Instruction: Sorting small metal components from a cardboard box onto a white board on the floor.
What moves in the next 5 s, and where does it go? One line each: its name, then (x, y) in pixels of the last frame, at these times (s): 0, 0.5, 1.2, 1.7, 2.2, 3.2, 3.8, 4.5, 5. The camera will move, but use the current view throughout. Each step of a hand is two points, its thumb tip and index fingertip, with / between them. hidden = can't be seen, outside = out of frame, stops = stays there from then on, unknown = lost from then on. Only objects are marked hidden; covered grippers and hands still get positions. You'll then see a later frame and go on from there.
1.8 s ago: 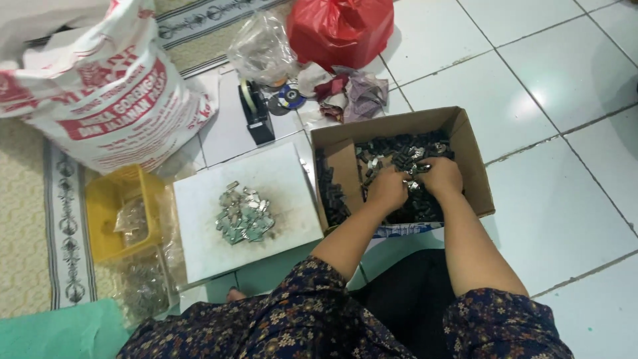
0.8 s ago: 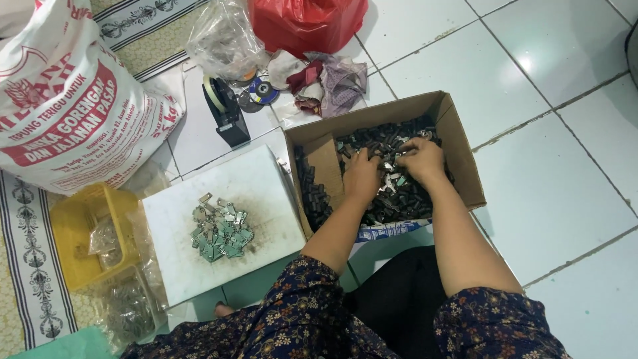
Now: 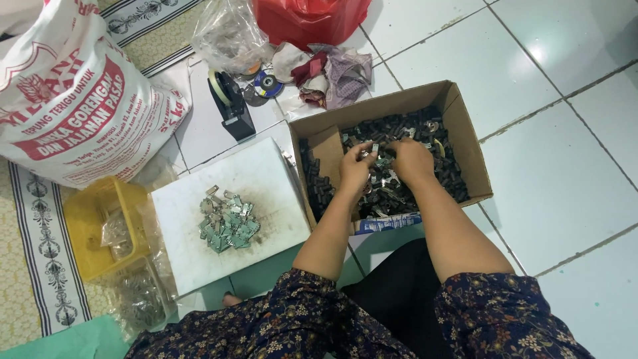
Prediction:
bunch of small silver metal pieces: (370, 152) (371, 152) (381, 153) (373, 159) (275, 209) (216, 228) hidden hidden hidden
left hand: (375, 156)/(372, 147) (373, 156)/(369, 147) (377, 157)/(371, 145) (375, 167)/(367, 156) (276, 217)/(268, 200) (215, 235)/(210, 214) (318, 189)/(319, 180) (365, 164)/(370, 160) (366, 171)/(368, 162)
right hand: (398, 162)/(391, 151) (394, 163)/(391, 157) (387, 156)/(390, 143) (380, 163)/(384, 155) (279, 213)/(283, 199) (279, 222)/(270, 208) (413, 171)/(413, 163) (397, 171)/(401, 167) (392, 166)/(383, 157)

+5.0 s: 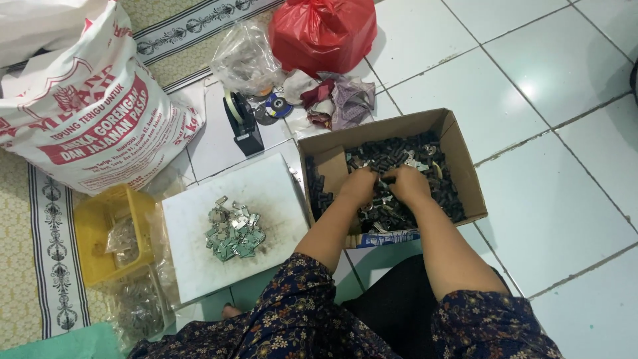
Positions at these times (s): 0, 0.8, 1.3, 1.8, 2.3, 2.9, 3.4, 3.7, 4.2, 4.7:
bunch of small silver metal pieces: hidden (379, 180) (380, 173) (361, 183) (369, 180) (361, 182) (357, 184) (356, 184) (353, 183) (361, 182)
left hand: (369, 189)/(371, 181) (375, 185)/(376, 176) (373, 177)/(374, 172) (356, 184)/(358, 178) (370, 184)/(362, 182) (364, 184)/(357, 182) (359, 186)/(355, 183) (358, 187)/(354, 182) (356, 185)/(352, 181) (364, 187)/(358, 178)
right hand: (394, 186)/(385, 177) (386, 184)/(386, 177) (384, 178)/(384, 169) (381, 190)/(377, 186) (379, 185)/(380, 179) (379, 204)/(384, 189) (397, 183)/(399, 171) (397, 182)/(395, 170) (384, 193)/(385, 191) (388, 175)/(392, 169)

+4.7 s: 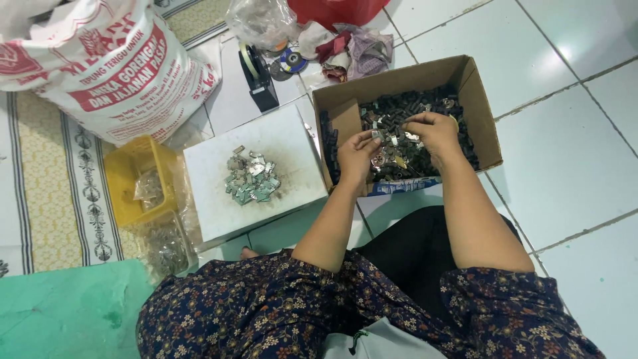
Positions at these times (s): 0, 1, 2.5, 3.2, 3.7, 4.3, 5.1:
bunch of small silver metal pieces: (376, 136) (278, 165) hidden hidden hidden hidden hidden
left hand: (378, 140)/(373, 132) (284, 170)/(274, 161) (382, 149)/(386, 144) (371, 144)/(366, 129) (369, 125)/(369, 128) (372, 113)/(375, 111) (371, 113)/(372, 113)
right hand: (404, 128)/(408, 122) (285, 167)/(290, 159) (414, 137)/(411, 127) (384, 127)/(381, 125) (396, 129)/(398, 124) (435, 107)/(440, 88) (400, 123)/(399, 122)

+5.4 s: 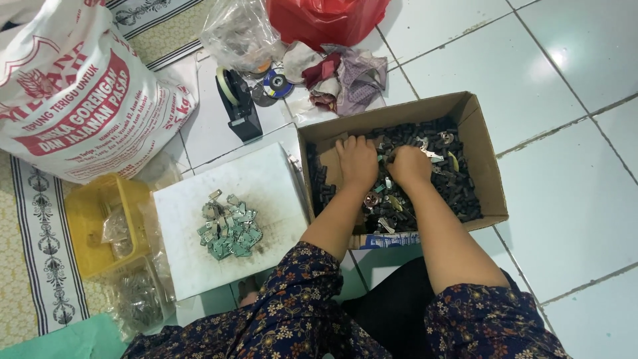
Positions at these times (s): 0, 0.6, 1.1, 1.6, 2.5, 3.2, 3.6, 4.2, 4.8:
bunch of small silver metal pieces: hidden (392, 158) (386, 151) (388, 142) (374, 144) (378, 141) (374, 144) (302, 204) (238, 218)
left hand: (365, 150)/(367, 148) (373, 136)/(373, 130) (383, 156)/(378, 138) (391, 153)/(384, 134) (377, 149)/(372, 136) (381, 144)/(374, 133) (374, 153)/(369, 139) (301, 217)/(292, 203) (240, 229)/(232, 218)
right hand: (395, 165)/(395, 161) (395, 158)/(397, 153) (398, 152)/(401, 143) (393, 145)/(396, 137) (394, 157)/(394, 150) (392, 140)/(392, 135) (395, 162)/(392, 153) (313, 207)/(314, 195) (248, 227)/(248, 215)

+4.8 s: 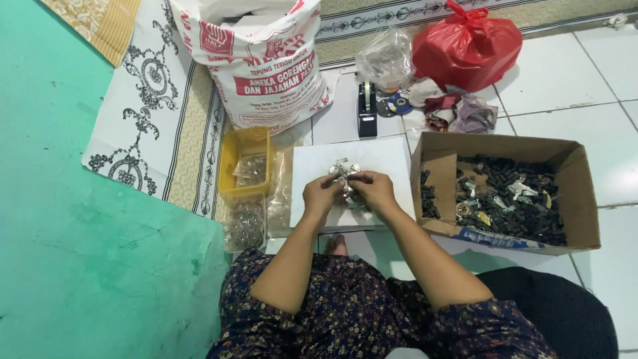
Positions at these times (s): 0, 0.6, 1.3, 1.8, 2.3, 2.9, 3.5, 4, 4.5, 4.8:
bunch of small silver metal pieces: hidden hidden hidden hidden hidden (469, 171) (444, 179) (443, 180) (442, 175) (437, 176)
left hand: (346, 185)/(338, 176) (343, 178)/(341, 166) (450, 188)/(450, 184) (447, 184)/(448, 177) (448, 184)/(446, 178) (462, 173)/(458, 166) (443, 175)/(435, 174) (443, 178)/(434, 176) (446, 176)/(437, 173) (441, 175)/(433, 172)
right hand: (350, 187)/(350, 179) (366, 191)/(364, 181) (474, 203)/(473, 195) (465, 195)/(467, 187) (476, 185)/(476, 184) (477, 174)/(479, 173) (459, 186)/(464, 183) (459, 178)/(468, 166) (449, 178)/(449, 172) (453, 189)/(447, 181)

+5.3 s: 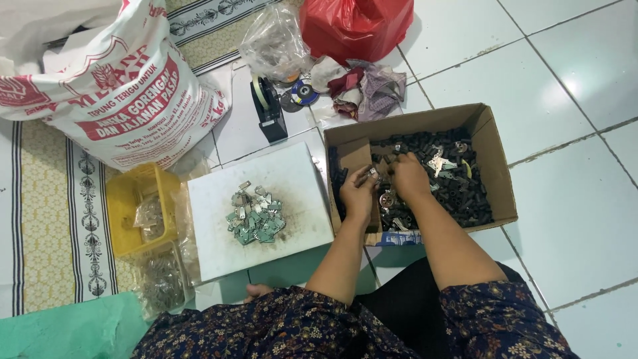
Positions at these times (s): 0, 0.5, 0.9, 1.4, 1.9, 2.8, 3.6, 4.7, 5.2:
open cardboard box: (419, 175) (419, 175) (419, 175) (419, 175) (419, 175) (419, 175) (428, 175) (403, 159) (403, 159)
bunch of small silver metal pieces: (373, 173) (388, 155) (381, 154) (352, 171) (274, 220) (256, 207) hidden hidden hidden
left hand: (376, 173)/(367, 166) (386, 157)/(379, 150) (382, 154)/(375, 149) (355, 169)/(345, 162) (275, 225)/(269, 213) (239, 208)/(243, 199) (344, 221)/(345, 208) (379, 178)/(377, 173) (384, 176)/(382, 172)
right hand: (395, 175)/(393, 171) (395, 159)/(398, 151) (414, 146)/(413, 140) (406, 158)/(408, 150) (410, 167)/(412, 160) (272, 213)/(276, 202) (508, 176)/(515, 160) (407, 192)/(401, 177) (430, 157)/(427, 145)

